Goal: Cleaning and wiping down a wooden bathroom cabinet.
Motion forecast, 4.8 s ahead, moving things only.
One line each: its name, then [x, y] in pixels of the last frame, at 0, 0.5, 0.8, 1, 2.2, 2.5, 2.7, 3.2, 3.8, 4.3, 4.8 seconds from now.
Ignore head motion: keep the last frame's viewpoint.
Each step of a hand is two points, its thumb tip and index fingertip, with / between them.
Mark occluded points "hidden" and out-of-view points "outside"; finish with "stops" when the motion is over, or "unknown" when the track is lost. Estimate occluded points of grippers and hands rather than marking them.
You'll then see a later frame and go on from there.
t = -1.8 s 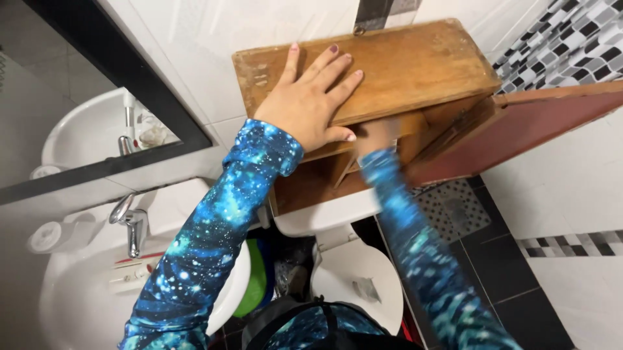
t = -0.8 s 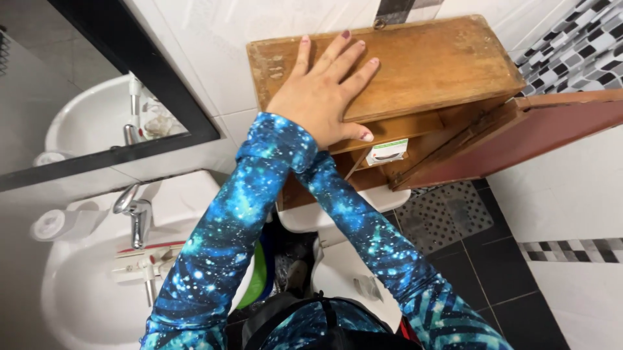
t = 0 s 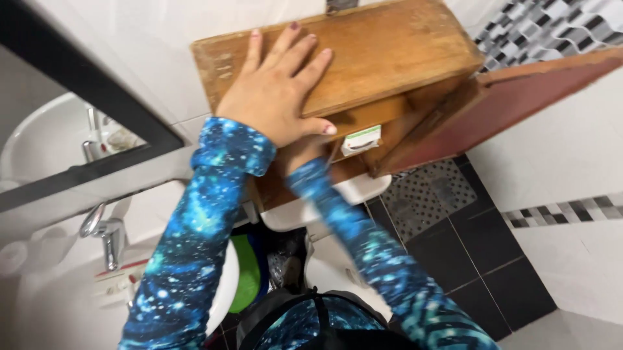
gray cleaning cloth: hidden [368, 138] [403, 99] [417, 104] [486, 127] [512, 126] [461, 132] [443, 168] [473, 133] [426, 174] [492, 137]
left hand: [335, 133]/[328, 46] [333, 133]/[323, 47] [338, 116]/[318, 46] [337, 111]/[320, 42] [480, 112]/[476, 98] [480, 114]/[483, 92] [477, 115]/[480, 92] [482, 112]/[489, 90] [480, 114]/[488, 91] [480, 120]/[489, 97] [482, 115]/[492, 92]
right hand: [276, 134]/[282, 105] [391, 121]/[375, 112] [425, 75]/[407, 55] [331, 95]/[297, 67] [468, 123]/[477, 116] [500, 123]/[501, 114] [455, 138]/[462, 128] [442, 164]/[444, 156] [449, 144]/[459, 138] [422, 171]/[425, 166] [478, 142]/[484, 135]

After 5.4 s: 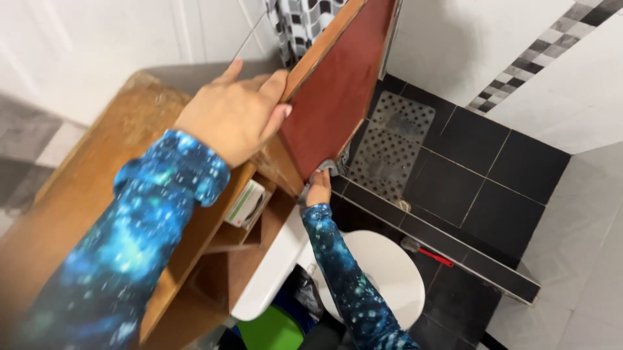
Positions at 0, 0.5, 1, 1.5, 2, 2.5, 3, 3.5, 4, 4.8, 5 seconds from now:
gray cleaning cloth: [325, 169] [314, 221] [237, 254] [236, 262] [236, 270] [235, 277] [247, 278] [245, 271] [244, 265] [251, 283] [252, 286]
left hand: [284, 106]/[277, 73] [192, 177]/[159, 128] outside outside outside outside outside outside outside outside outside
right hand: [318, 169]/[321, 160] [327, 207]/[323, 193] [240, 260]/[233, 241] [213, 268]/[209, 256] [213, 278]/[206, 272] [242, 276]/[228, 273] [239, 264]/[227, 259] [225, 274]/[220, 261] [223, 241]/[224, 227] [240, 275]/[238, 264] [242, 275]/[240, 266]

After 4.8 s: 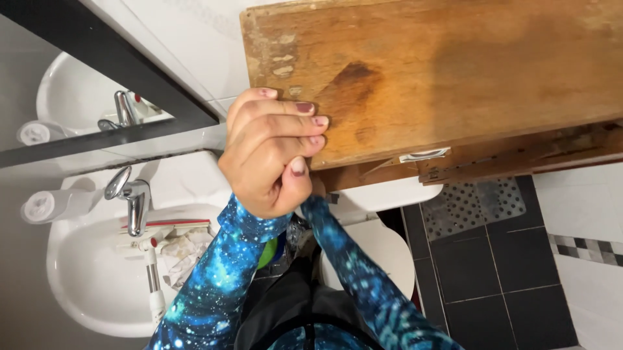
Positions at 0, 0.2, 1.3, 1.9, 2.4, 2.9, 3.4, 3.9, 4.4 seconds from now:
gray cleaning cloth: [304, 201] [302, 204] [293, 201] [314, 204] [301, 209] [402, 166] [367, 186] [346, 187] hidden
right hand: [304, 188]/[305, 179] [305, 189]/[305, 181] [286, 204]/[293, 175] [298, 191]/[302, 175] [308, 199]/[309, 191] [357, 146]/[360, 135] [340, 159]/[344, 147] [312, 158]/[316, 142] [306, 167]/[306, 151]

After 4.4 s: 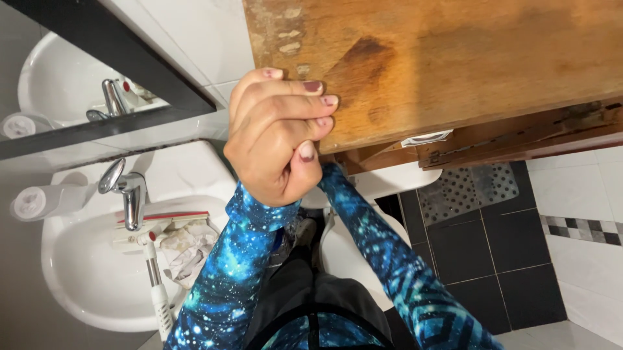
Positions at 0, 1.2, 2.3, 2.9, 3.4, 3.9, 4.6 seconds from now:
gray cleaning cloth: hidden [379, 170] [384, 236] [404, 167] [417, 182] [399, 167] [387, 179]
left hand: [313, 127]/[321, 128] [321, 144]/[302, 120] [343, 181]/[297, 152] [345, 172]/[299, 146] [348, 170]/[299, 150] [342, 178]/[294, 152] [355, 156]/[308, 140]
right hand: [305, 158]/[305, 142] [376, 177]/[386, 161] [388, 213]/[394, 203] [385, 167]/[391, 164] [417, 189]/[425, 177] [366, 161]/[369, 160] [391, 184]/[394, 173]

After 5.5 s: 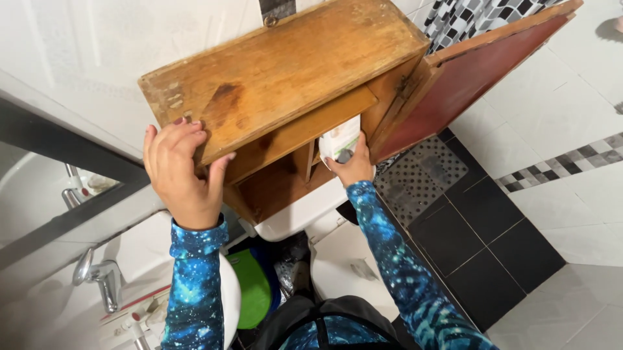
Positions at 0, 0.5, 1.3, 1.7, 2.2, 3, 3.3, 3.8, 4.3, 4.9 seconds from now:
gray cleaning cloth: [344, 157] [347, 220] [363, 252] [349, 260] [337, 257] [356, 272] [355, 271] [377, 255] [355, 260] [348, 264]
small white and green carton: [340, 139] [357, 173] [310, 224] [308, 229] [302, 225] [285, 218] [293, 217] [306, 226] [316, 229] [319, 236]
left hand: [231, 153]/[203, 139] [239, 177]/[203, 163] [275, 221]/[316, 208] [273, 226]/[308, 207] [275, 228]/[294, 207] [253, 232]/[273, 206] [260, 229]/[282, 206] [274, 230]/[298, 210] [283, 231]/[310, 209] [292, 230]/[321, 215]
right hand: [328, 160]/[364, 129] [348, 197]/[362, 178] [362, 251]/[358, 232] [332, 264]/[336, 243] [326, 253]/[328, 234] [341, 273]/[346, 254] [339, 270]/[345, 252] [360, 253]/[363, 236] [339, 257]/[346, 238] [344, 259]/[340, 222]

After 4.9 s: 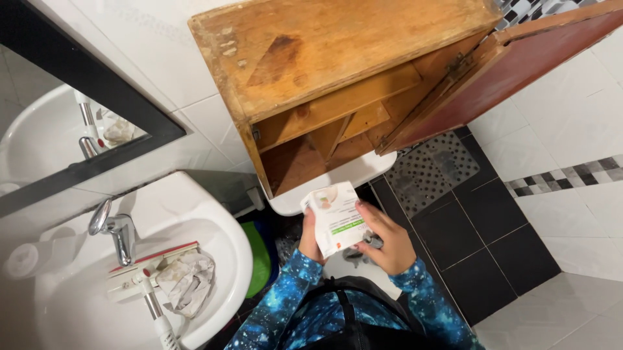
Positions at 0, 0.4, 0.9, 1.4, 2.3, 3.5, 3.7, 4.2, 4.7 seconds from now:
gray cleaning cloth: [362, 249] [362, 203] [369, 138] [365, 133] [353, 180] [302, 233] [366, 181] [328, 180] [331, 204]
small white and green carton: [336, 217] [358, 142] [380, 82] stops
left hand: [305, 207]/[334, 196] [324, 191]/[328, 164] [334, 177]/[332, 161] [368, 156]/[368, 128] [379, 87]/[369, 17] [368, 81]/[367, 11] [363, 89]/[361, 30] [225, 156]/[199, 125] [217, 160]/[179, 142]
right hand: [358, 243]/[359, 204] [367, 185]/[377, 152] [390, 121]/[415, 100] [383, 135]/[375, 125] [362, 178]/[366, 165] [319, 227]/[305, 221] [372, 180]/[371, 170] [324, 191]/[326, 179] [341, 211]/[341, 195]

